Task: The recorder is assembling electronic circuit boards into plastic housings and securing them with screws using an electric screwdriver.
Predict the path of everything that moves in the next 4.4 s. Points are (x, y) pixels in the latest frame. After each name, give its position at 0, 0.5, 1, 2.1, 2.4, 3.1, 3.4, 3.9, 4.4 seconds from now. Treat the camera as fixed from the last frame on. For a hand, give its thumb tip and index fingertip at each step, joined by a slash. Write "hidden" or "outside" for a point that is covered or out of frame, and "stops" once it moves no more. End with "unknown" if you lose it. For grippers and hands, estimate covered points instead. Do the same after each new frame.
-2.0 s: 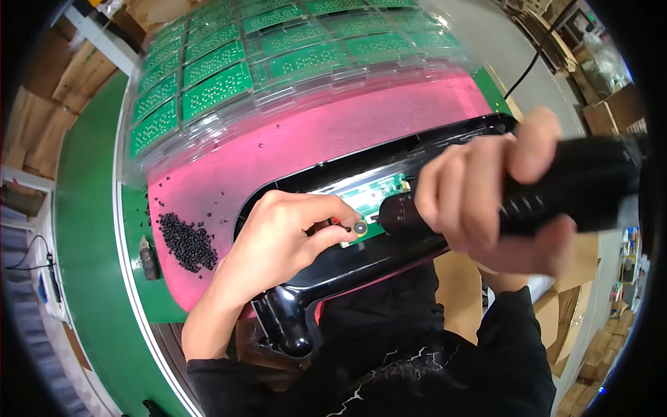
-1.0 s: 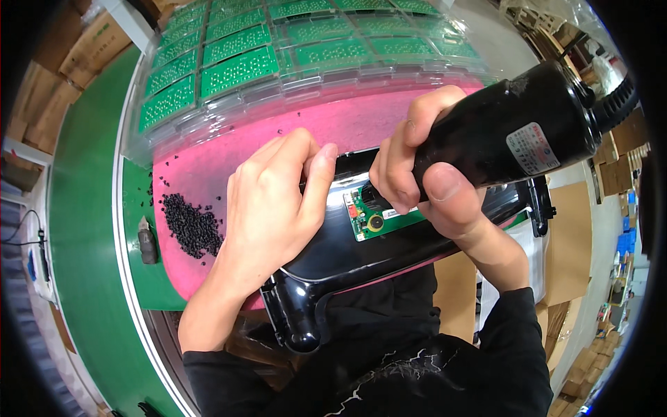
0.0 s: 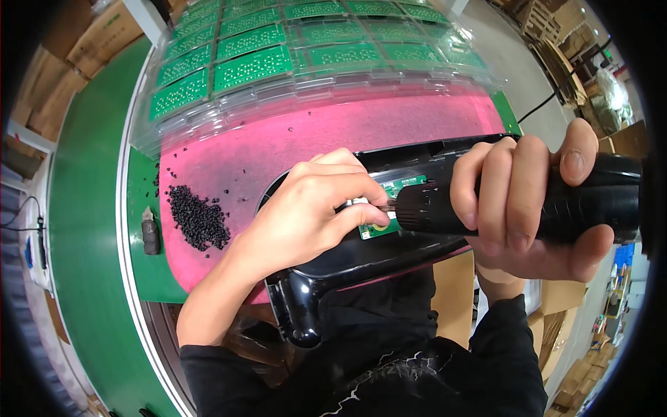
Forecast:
black electric screwdriver: (521, 200) (519, 211) (499, 219) (513, 226) (523, 211) (531, 180) (532, 188) (531, 198) (522, 171)
left hand: (375, 219)/(376, 200) (343, 154)/(345, 149) (361, 172)/(365, 162) (364, 233)/(370, 216) (376, 228)/(375, 220) (363, 246)/(379, 187) (362, 249)/(380, 193) (362, 246)/(380, 195) (342, 178)/(345, 133)
right hand: (607, 259)/(581, 158) (539, 257)/(495, 176) (445, 285)/(438, 197) (563, 288)/(533, 184) (589, 242)/(549, 158) (535, 180)/(507, 148) (543, 189)/(515, 153) (521, 205)/(503, 163) (498, 198)/(485, 151)

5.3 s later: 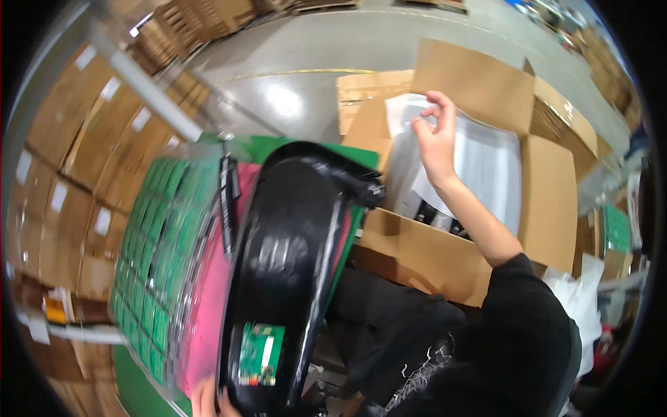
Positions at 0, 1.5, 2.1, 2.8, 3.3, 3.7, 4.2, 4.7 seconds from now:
black plastic housing: (281, 281) hidden outside stops
green circuit board: (261, 354) hidden hidden outside stops
white foam sheet: (474, 167) (508, 155) (551, 176) stops
black plastic housing: hidden (504, 229) (514, 197) (520, 184) (522, 196) (531, 190) (556, 166) (301, 169)
left hand: (220, 387)/(210, 379) (191, 328)/(167, 314) (196, 361)/(173, 353) (247, 357)/(235, 352) (239, 331)/(216, 320) (202, 328)/(197, 321) (201, 329)/(201, 319) (174, 353)/(169, 337)
right hand: (411, 117)/(426, 95) (531, 190)/(522, 192) (507, 204)/(519, 192) (492, 172)/(497, 170) (522, 198)/(529, 202) (536, 193)/(539, 190) (577, 151)/(578, 131) (426, 109)/(412, 100)

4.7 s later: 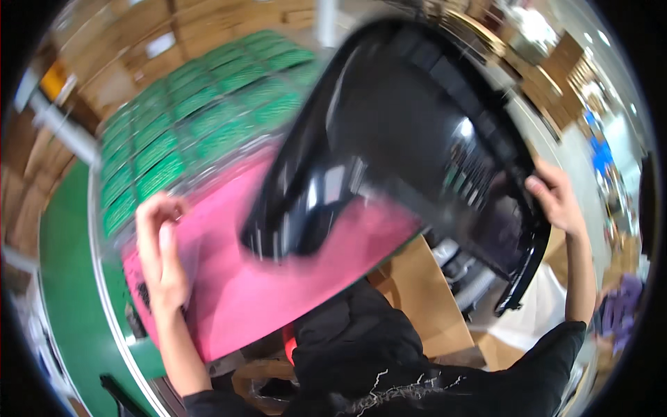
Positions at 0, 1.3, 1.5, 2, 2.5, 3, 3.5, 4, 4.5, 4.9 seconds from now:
black electric screwdriver: (340, 129) (340, 129) (340, 129) (340, 129) (340, 129) (340, 129) (340, 129) (340, 129) (354, 124) (332, 113)
black plastic housing: (417, 146) (322, 253) stops
green circuit board: hidden (184, 139) (227, 204) (322, 303) (310, 264) (299, 255) stops
left hand: (171, 224)/(172, 201) (250, 247)/(170, 182) (233, 254)/(246, 220) (296, 321)/(317, 291) (285, 309)/(280, 257) (278, 301)/(262, 260) (277, 298)/(261, 260) (243, 256)/(225, 235) (170, 308)/(167, 292) (177, 273)/(175, 263)
right hand: (529, 186)/(524, 172) (270, 187)/(218, 130) (300, 252)/(261, 164) (355, 278)/(344, 260) (351, 258)/(333, 222) (345, 255)/(314, 217) (343, 253)/(314, 216) (362, 249)/(323, 203) (368, 94)/(365, 85) (332, 85)/(306, 77)

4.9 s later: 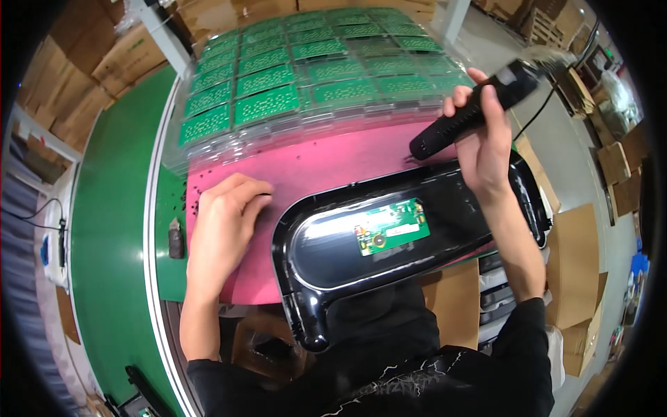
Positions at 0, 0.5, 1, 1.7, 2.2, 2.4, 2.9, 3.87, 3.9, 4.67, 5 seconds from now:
black electric screwdriver: (474, 112) (519, 199) (495, 222) (518, 178) (501, 169) (501, 168) (496, 173) (478, 201) (473, 199) (452, 170) (488, 211)
left hand: (263, 198)/(266, 188) (389, 215)/(396, 213) (385, 238)/(382, 223) (359, 225)/(369, 215) (335, 242)/(370, 230) (335, 241)/(369, 230) (335, 237)/(366, 226) (365, 222)/(373, 196) (363, 217)/(370, 192) (355, 211)/(348, 203) (374, 239)/(365, 223)
right hand: (491, 88)/(465, 70) (610, 194)/(567, 151) (585, 282)/(561, 200) (563, 189)/(506, 144) (502, 175)/(466, 146) (498, 172)/(464, 146) (518, 182)/(470, 149) (531, 238)/(467, 169) (520, 223)/(455, 165) (420, 196)/(397, 156) (583, 242)/(527, 180)

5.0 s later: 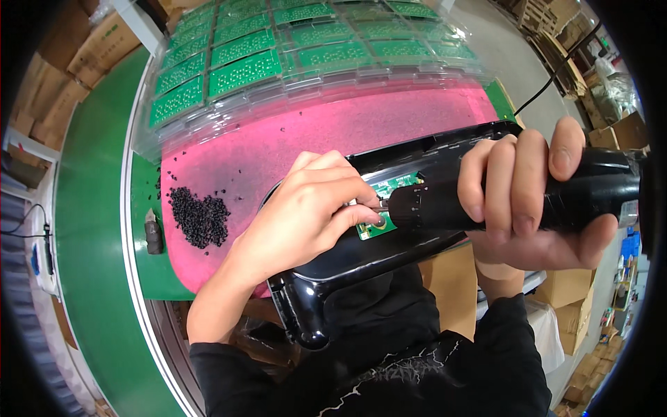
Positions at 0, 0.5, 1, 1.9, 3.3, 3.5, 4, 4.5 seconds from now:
black electric screwdriver: (516, 193) (515, 223) (503, 207) (491, 217) (532, 180) (527, 176) (471, 130) (465, 101)
black plastic housing: (396, 224) (396, 224) (396, 224) (398, 226) (413, 216) (413, 216) (420, 217) (443, 180)
green circuit board: (388, 205) (388, 205) (388, 205) (388, 205) (388, 205) (388, 205) (385, 219) (351, 217)
left hand: (370, 221)/(359, 203) (377, 231)/(373, 220) (346, 182)/(349, 178) (357, 191)/(355, 184) (361, 215)/(367, 192) (357, 202)/(362, 180) (326, 192)/(313, 181) (283, 208)/(280, 192)
right hand: (618, 237)/(564, 158) (596, 290)/(557, 191) (533, 254)/(456, 182) (452, 320)/(420, 218) (556, 193)/(501, 147) (541, 189)/(485, 146) (513, 89)/(502, 94) (578, 178)/(589, 178)

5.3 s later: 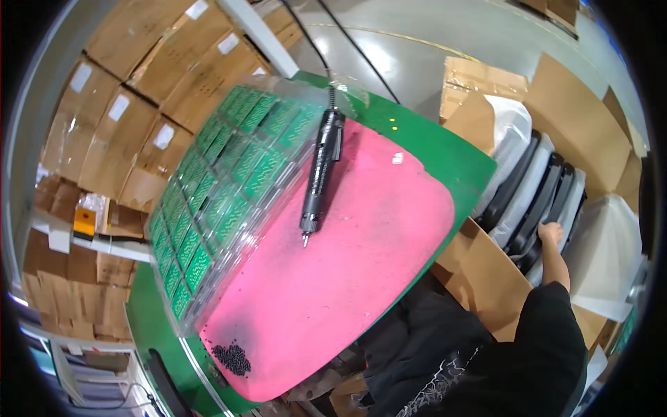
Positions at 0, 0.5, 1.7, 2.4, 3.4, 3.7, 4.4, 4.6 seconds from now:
black plastic housing: (169, 386) (181, 403) outside stops
black plastic housing: (550, 217) (570, 218) (354, 287) (356, 276) stops
green circuit board: hidden hidden (233, 181) (168, 214) (318, 355) (325, 323) (312, 301) (312, 301)
left hand: outside/(169, 412) (183, 401)/(182, 396) (270, 302)/(266, 299) (255, 298)/(225, 282) (304, 376)/(304, 342) (310, 359)/(294, 315) (304, 338)/(283, 305) (305, 338)/(284, 305)
right hand: (540, 225)/(557, 226) (581, 215)/(580, 217) (254, 209)/(237, 198) (204, 236)/(182, 203) (341, 323)/(325, 317) (351, 299)/(338, 275) (351, 297)/(317, 269) (352, 297)/(318, 268)

